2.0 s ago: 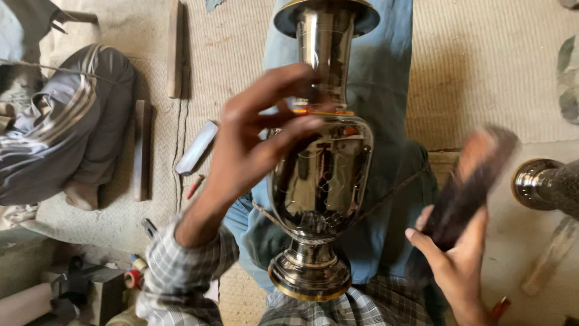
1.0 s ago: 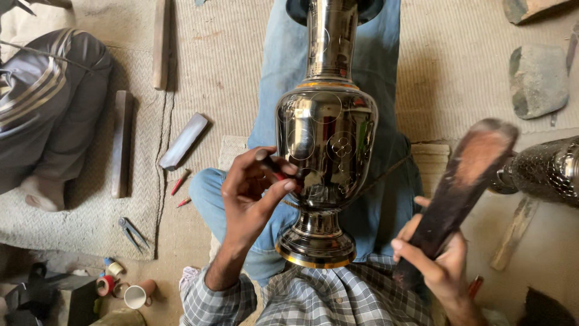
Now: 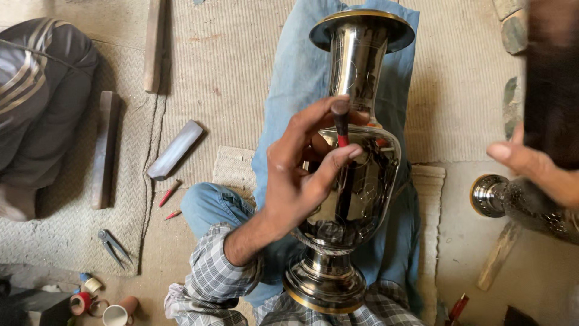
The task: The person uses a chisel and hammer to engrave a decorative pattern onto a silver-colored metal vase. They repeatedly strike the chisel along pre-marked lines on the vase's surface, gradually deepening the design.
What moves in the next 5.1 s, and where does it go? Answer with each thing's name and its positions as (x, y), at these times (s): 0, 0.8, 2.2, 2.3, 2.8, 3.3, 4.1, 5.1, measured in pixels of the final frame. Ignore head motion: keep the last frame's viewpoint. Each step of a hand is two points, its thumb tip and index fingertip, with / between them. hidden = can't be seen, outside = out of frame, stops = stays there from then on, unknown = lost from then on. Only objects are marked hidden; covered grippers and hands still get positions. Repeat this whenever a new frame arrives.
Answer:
red and dark metal chisel: (342, 134) (357, 135) (385, 194) (383, 192) (269, 229) (294, 246) (281, 244) (276, 221)
dark wooden mallet bar: (552, 86) (467, 83) (531, 234) (475, 219) (367, 297) (328, 323) outside (383, 276)
shiny silver metal vase with gold bands: (348, 177) (348, 177) (348, 177) (348, 177) (348, 177) (331, 165) (324, 159) (333, 160)
left hand: (354, 149)/(337, 104) (360, 154)/(360, 103) (353, 183)/(418, 190) (360, 182)/(425, 186) (282, 237)/(268, 212) (302, 255)/(296, 225) (288, 253)/(280, 224) (285, 236)/(283, 207)
right hand: (485, 142)/(509, 135) (525, 153)/(506, 73) (482, 223)/(508, 217) (476, 226)/(501, 224) (374, 294)/(380, 275) outside/(346, 299) outside/(335, 301) (382, 283)/(388, 262)

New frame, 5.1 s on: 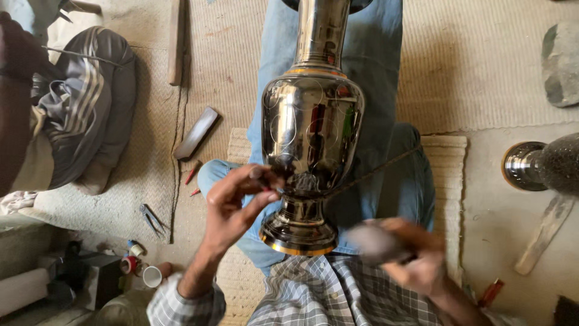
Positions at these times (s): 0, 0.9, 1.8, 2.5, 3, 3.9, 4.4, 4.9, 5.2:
red and dark metal chisel: (265, 182) (379, 173) (368, 169) (357, 171) (350, 173) (375, 181) (365, 169) hidden hidden
dark wooden mallet bar: (382, 245) (490, 199) (463, 171) (416, 181) (432, 166) (438, 180) (433, 165) (391, 165) (361, 149)
left hand: (275, 197)/(270, 169) (363, 186)/(407, 158) (354, 173)/(378, 147) (323, 177)/(306, 158) (340, 175)/(360, 157) (361, 193)/(400, 168) (338, 167)/(376, 153) (316, 171)/(321, 156) (307, 191)/(293, 179)
right hand: (382, 252)/(386, 230) (425, 234)/(456, 223) (467, 223)/(480, 189) (496, 208)/(443, 180) (478, 214)/(483, 178) (425, 213)/(456, 200) (439, 212)/(471, 176) (459, 193)/(440, 164) (478, 196)/(456, 168)

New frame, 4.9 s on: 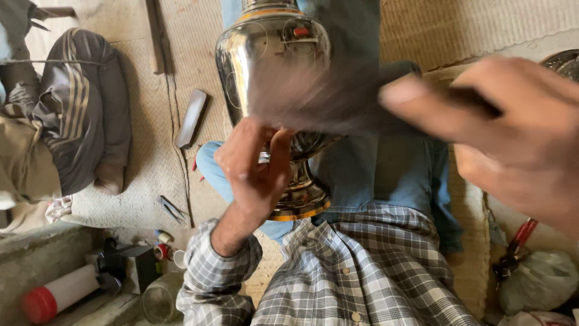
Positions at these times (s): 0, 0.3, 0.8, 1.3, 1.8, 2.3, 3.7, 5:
red and dark metal chisel: hidden hidden hidden hidden hidden (301, 112) (361, 145) (350, 101)
dark wooden mallet bar: (362, 100) (317, 86) (311, 182) (355, 128) (366, 111) (394, 74) (424, 169) (479, 121)
left hand: (285, 124)/(280, 105) (278, 148)/(252, 137) (280, 158)/(232, 142) (279, 153)/(206, 149) (279, 144)/(262, 120) (309, 119)/(298, 108) (346, 152)/(396, 135) (332, 123)/(374, 75)
right hand: (455, 119)/(410, 82) (475, 116)/(424, 79) (440, 150)/(359, 143) (476, 123)/(375, 117) (496, 117)/(404, 94) (504, 101)/(448, 55) (405, 184)/(432, 166) (437, 149)/(491, 117)

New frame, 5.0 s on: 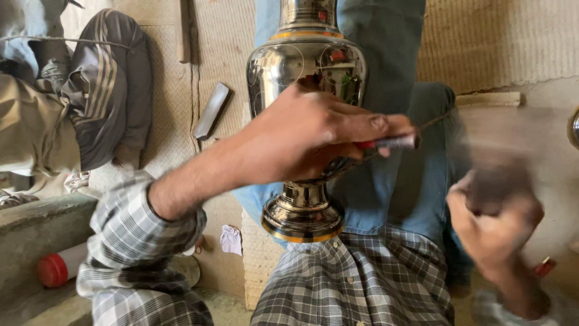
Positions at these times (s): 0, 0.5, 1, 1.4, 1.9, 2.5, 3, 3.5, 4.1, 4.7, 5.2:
red and dark metal chisel: (378, 143) (327, 130) hidden hidden hidden (343, 126) (374, 145) (378, 169) (333, 143) (330, 153) (361, 147)
dark wooden mallet bar: (498, 168) (451, 100) (388, 127) (406, 120) (389, 132) (454, 98) (526, 116) (448, 173) (458, 156) (426, 136) (479, 142)
left hand: (359, 158)/(404, 125) (322, 134)/(332, 107) (305, 151)/(286, 140) (307, 147)/(269, 129) (308, 159)/(267, 144) (341, 136)/(337, 105) (356, 153)/(388, 128) (364, 182)/(404, 163) (333, 152)/(331, 121) (338, 148)/(328, 129) (347, 153)/(374, 129)
right hand: (452, 185)/(510, 167) (495, 159)/(488, 122) (510, 164)/(444, 114) (525, 152)/(447, 113) (526, 158)/(461, 118) (530, 143)/(507, 93) (471, 181)/(500, 162) (432, 204)/(470, 183) (448, 184)/(496, 163) (494, 176)/(492, 135) (489, 188)/(508, 167)

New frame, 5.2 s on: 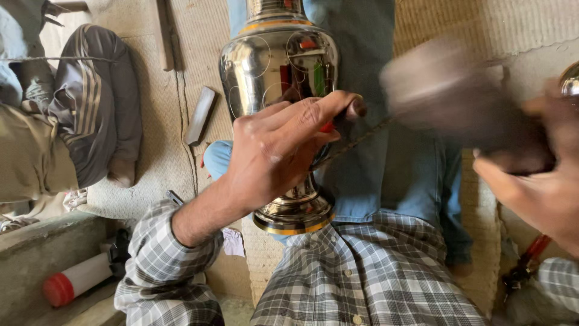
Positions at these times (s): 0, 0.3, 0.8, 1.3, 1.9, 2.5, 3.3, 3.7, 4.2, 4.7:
red and dark metal chisel: (337, 120) (334, 123) (365, 138) (367, 159) (372, 148) (371, 164) (367, 153) (363, 147) (339, 125) (308, 130)
dark wooden mallet bar: (470, 107) (546, 110) (461, 127) (474, 191) (455, 163) (458, 193) (511, 205) (521, 166) (555, 99) (450, 65)
left hand: (323, 130)/(346, 95) (327, 131)/(347, 97) (344, 150)/(384, 122) (350, 168)/(394, 153) (352, 146)/(401, 141) (355, 158)/(409, 160) (343, 164)/(401, 148) (345, 159)/(400, 135) (328, 132)/(349, 97) (303, 139)/(303, 116)
right hand: (486, 155)/(504, 130) (480, 158)/(492, 160) (438, 168)/(480, 144) (426, 187)/(470, 179) (412, 192)/(455, 166) (420, 189)/(450, 177) (443, 197)/(481, 191) (446, 180)/(481, 174) (495, 148)/(511, 152) (507, 141)/(488, 90)

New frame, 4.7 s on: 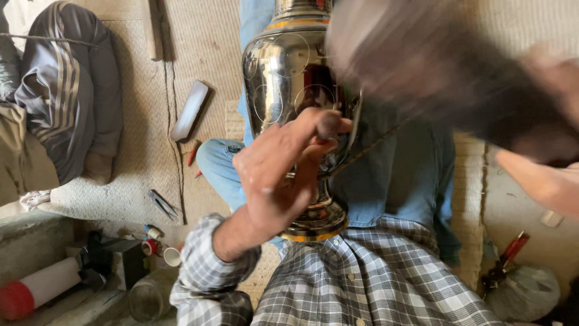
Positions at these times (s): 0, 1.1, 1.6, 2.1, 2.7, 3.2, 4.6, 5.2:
red and dark metal chisel: (324, 134) hidden (367, 84) (384, 97) (323, 84) (301, 111) (366, 44) (396, 73)
dark wooden mallet bar: (457, 77) (406, 146) (513, 94) (503, 98) outside (405, 48) (482, 122) (577, 157)
left hand: (316, 142)/(323, 119) (305, 160)/(258, 136) (357, 95)/(391, 37) (354, 121)/(420, 57) (309, 103)/(319, 48) (304, 115)/(279, 97) (356, 72)/outside (356, 85)/(450, 31)
right hand: (506, 154)/(491, 104) outside/(467, 113) (476, 146)/(526, 84) (496, 154)/(509, 134) (529, 63)/(522, 40) (495, 49)/(473, 27) (425, 163)/(447, 156) (522, 140)/(539, 138)

